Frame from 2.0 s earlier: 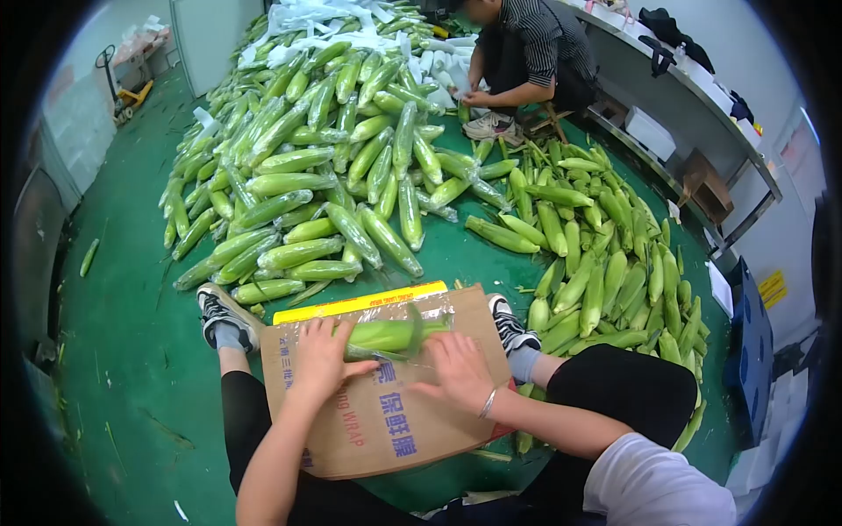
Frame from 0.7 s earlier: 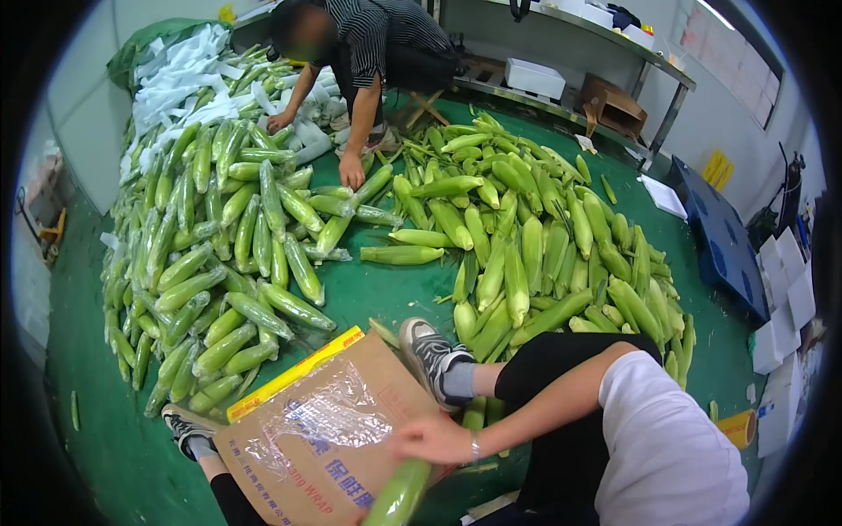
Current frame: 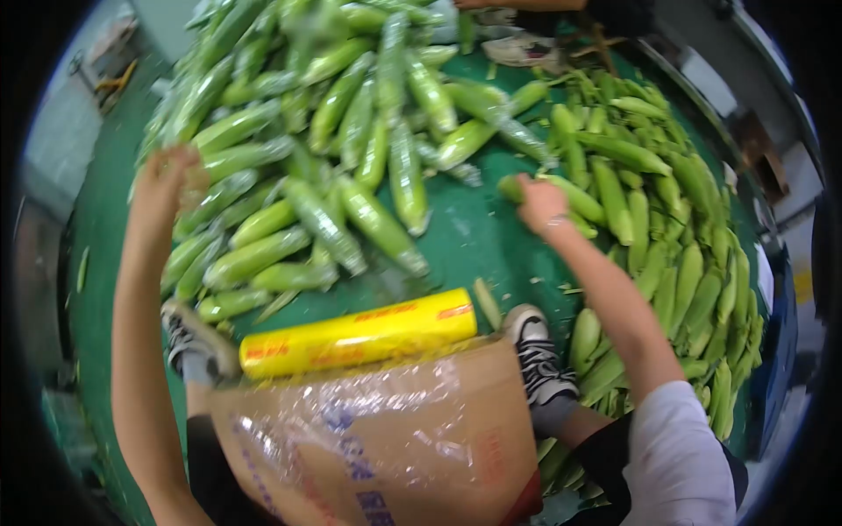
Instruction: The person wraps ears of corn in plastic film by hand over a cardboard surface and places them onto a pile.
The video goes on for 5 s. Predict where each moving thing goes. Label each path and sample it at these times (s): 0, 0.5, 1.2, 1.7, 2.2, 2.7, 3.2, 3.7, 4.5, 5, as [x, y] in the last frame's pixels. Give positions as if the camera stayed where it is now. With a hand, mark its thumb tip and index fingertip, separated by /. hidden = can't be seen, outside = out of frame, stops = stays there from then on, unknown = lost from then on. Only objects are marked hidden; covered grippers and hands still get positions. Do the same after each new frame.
flattened cardboard box: [382, 441] [370, 456] [382, 422] [382, 422] [382, 422] [382, 422] [377, 437] [385, 425] stops
ear of corn: [537, 201] [331, 407] outside [394, 485] outside [290, 178] hidden hidden [488, 309] [488, 309]
ear of corn: hidden hidden hidden hidden hidden hidden [435, 349] [325, 462] [358, 461] outside
left hand: [183, 166]/[188, 163] [256, 472]/[265, 487] outside outside/[363, 502] outside [208, 114]/[268, 104] [278, 474]/[257, 475] [314, 473]/[284, 438] [351, 484]/[311, 454] outside
right hand: [528, 198]/[526, 178] [368, 436]/[390, 387] outside [348, 499]/[331, 456] [494, 522]/[482, 516] [651, 339]/[641, 316] [486, 392]/[490, 318] [365, 499]/[352, 472] [287, 454]/[302, 428] outside

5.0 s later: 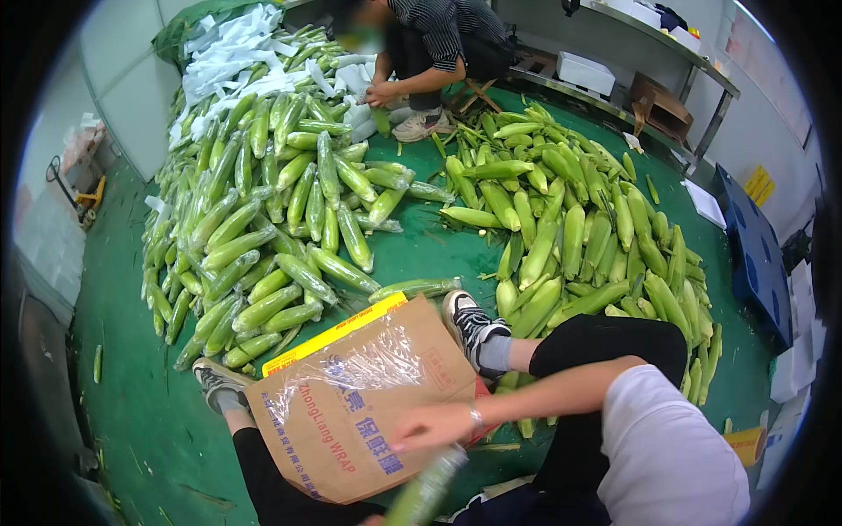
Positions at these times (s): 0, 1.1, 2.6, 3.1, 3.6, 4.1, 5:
ear of corn: [416, 288] [371, 183] [358, 290] [435, 261] [402, 239] stops
ear of corn: [424, 490] [326, 220] hidden hidden hidden hidden hidden
ear of corn: [471, 217] [471, 217] [341, 413] [295, 420] [404, 434] [329, 373] [388, 438]
left hand: [404, 519]/[385, 505] [315, 227]/[311, 234] [335, 430]/[325, 409] [293, 414]/[293, 409] [347, 428]/[338, 414] [257, 402]/[267, 411] [372, 463]/[340, 436]
right hand: [414, 447]/[407, 446] [405, 178]/[411, 159] [348, 323]/[339, 299] [446, 283]/[447, 263] [384, 417]/[325, 396] [337, 389]/[309, 360] [389, 428]/[392, 396]

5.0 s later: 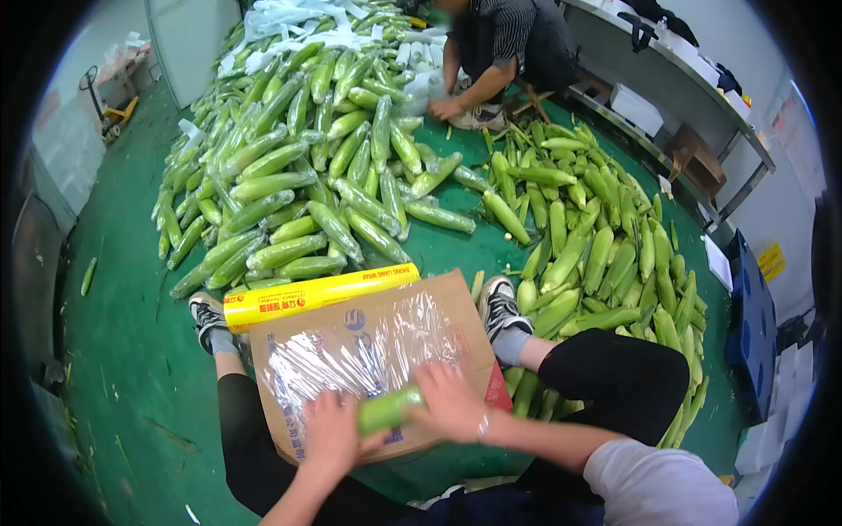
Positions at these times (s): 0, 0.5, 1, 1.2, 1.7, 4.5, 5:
flattened cardboard box: [374, 368] [374, 368] [374, 368] [374, 368] [374, 368] hidden [405, 395]
ear of corn: [387, 409] [422, 414] [421, 434] [421, 444] [399, 241] hidden hidden
left hand: [377, 430]/[351, 395] [403, 417]/[380, 416] unknown
right hand: [407, 394]/[416, 362] [371, 404]/[350, 371] unknown

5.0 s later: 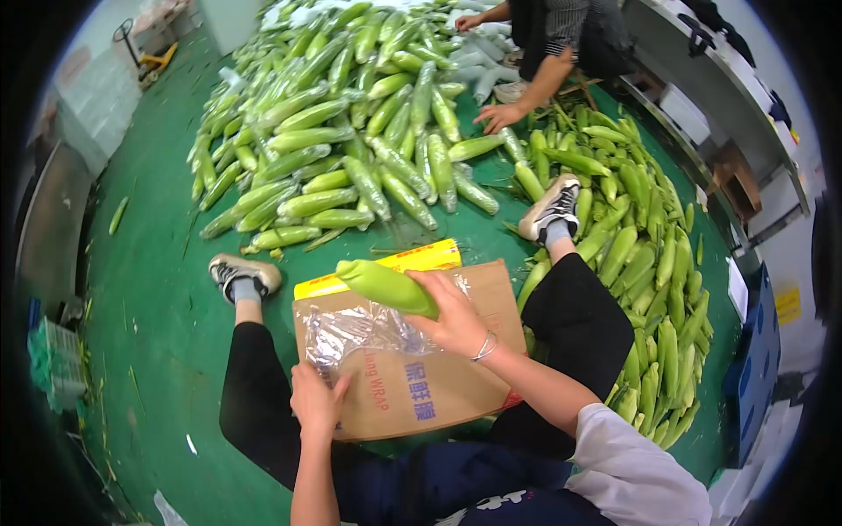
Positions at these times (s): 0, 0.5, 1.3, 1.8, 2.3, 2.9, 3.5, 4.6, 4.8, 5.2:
ear of corn: [388, 288] [366, 350] [403, 385] [448, 431] hidden hidden hidden hidden hidden hidden
ear of corn: hidden hidden hidden hidden hidden [617, 249] [377, 344] [410, 368] [446, 430] [488, 444]
left hand: [340, 377]/[311, 371] [335, 351]/[334, 345] [397, 398]/[376, 366] [439, 450]/[433, 434] unknown
right hand: [412, 319]/[412, 276] [396, 363]/[370, 329] [421, 360]/[432, 344] [406, 408]/[385, 371] unknown

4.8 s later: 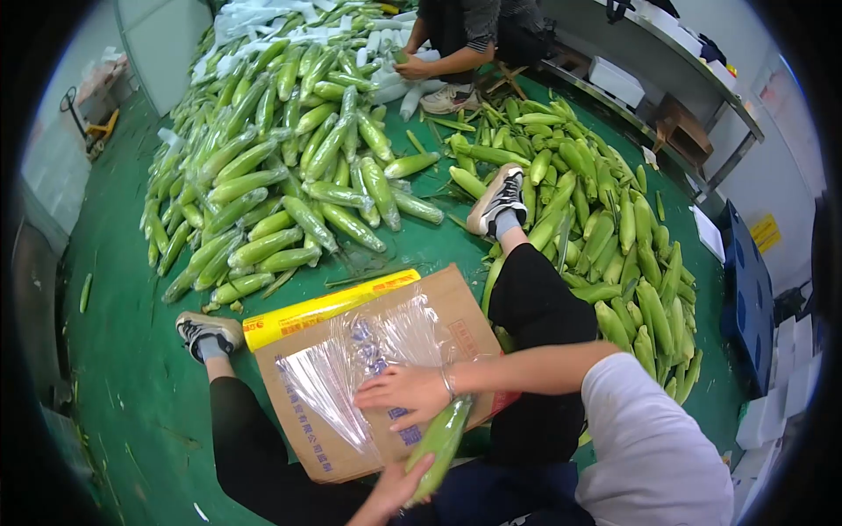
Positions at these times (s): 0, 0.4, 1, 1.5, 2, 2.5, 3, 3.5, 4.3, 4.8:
ear of corn: [437, 447] [480, 453] [349, 109] hidden hidden hidden hidden hidden hidden hidden
ear of corn: hidden hidden hidden [391, 299] [374, 378] [376, 376] [382, 390] [458, 460] [368, 196] hidden
ear of corn: hidden hidden hidden hidden hidden hidden hidden hidden [605, 229] [458, 243]
left hand: [430, 458]/[430, 464] [474, 482]/[457, 466] [319, 124]/[325, 126] [315, 418]/[306, 427] [363, 400]/[337, 368] [357, 407]/[333, 387] [385, 417]/[356, 384] [442, 474]/[440, 488] [347, 165]/[356, 167] [308, 398]/[284, 400]
right hand: [390, 427]/[356, 396] [496, 391]/[492, 393] [547, 245]/[535, 225] [422, 310]/[413, 272] [406, 394]/[404, 356] [454, 373]/[445, 359] [391, 368]/[393, 335] [388, 412]/[361, 377] [590, 236]/[609, 234] [496, 270]/[486, 231]

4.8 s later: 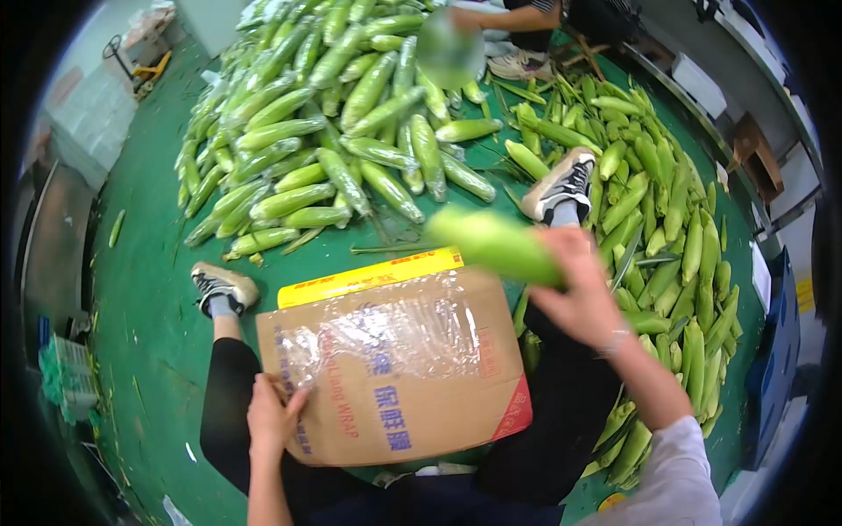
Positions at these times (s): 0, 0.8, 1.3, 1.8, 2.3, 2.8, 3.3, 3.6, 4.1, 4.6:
ear of corn: [500, 246] [375, 340] [368, 392] [428, 453] [474, 464] [396, 48] hidden hidden hidden hidden
ear of corn: hidden hidden hidden hidden hidden hidden [648, 227] [381, 280] [366, 313] [399, 435]
left hand: [299, 382]/[274, 379] [348, 376]/[325, 331] [360, 417]/[331, 380] [413, 474]/[412, 481] [478, 477]/[465, 446] [377, 65]/[385, 68] [280, 383]/[267, 374] [312, 371]/[295, 377] [353, 341]/[327, 305] [387, 452]/[373, 415]
right hand: [541, 291]/[539, 239] [444, 364]/[444, 347] [400, 360]/[411, 323] [372, 407]/[351, 362] [505, 414]/[485, 415] [623, 233]/[623, 220] [660, 261]/[668, 230] [448, 321]/[435, 265] [406, 358]/[397, 317] [427, 416]/[433, 398]

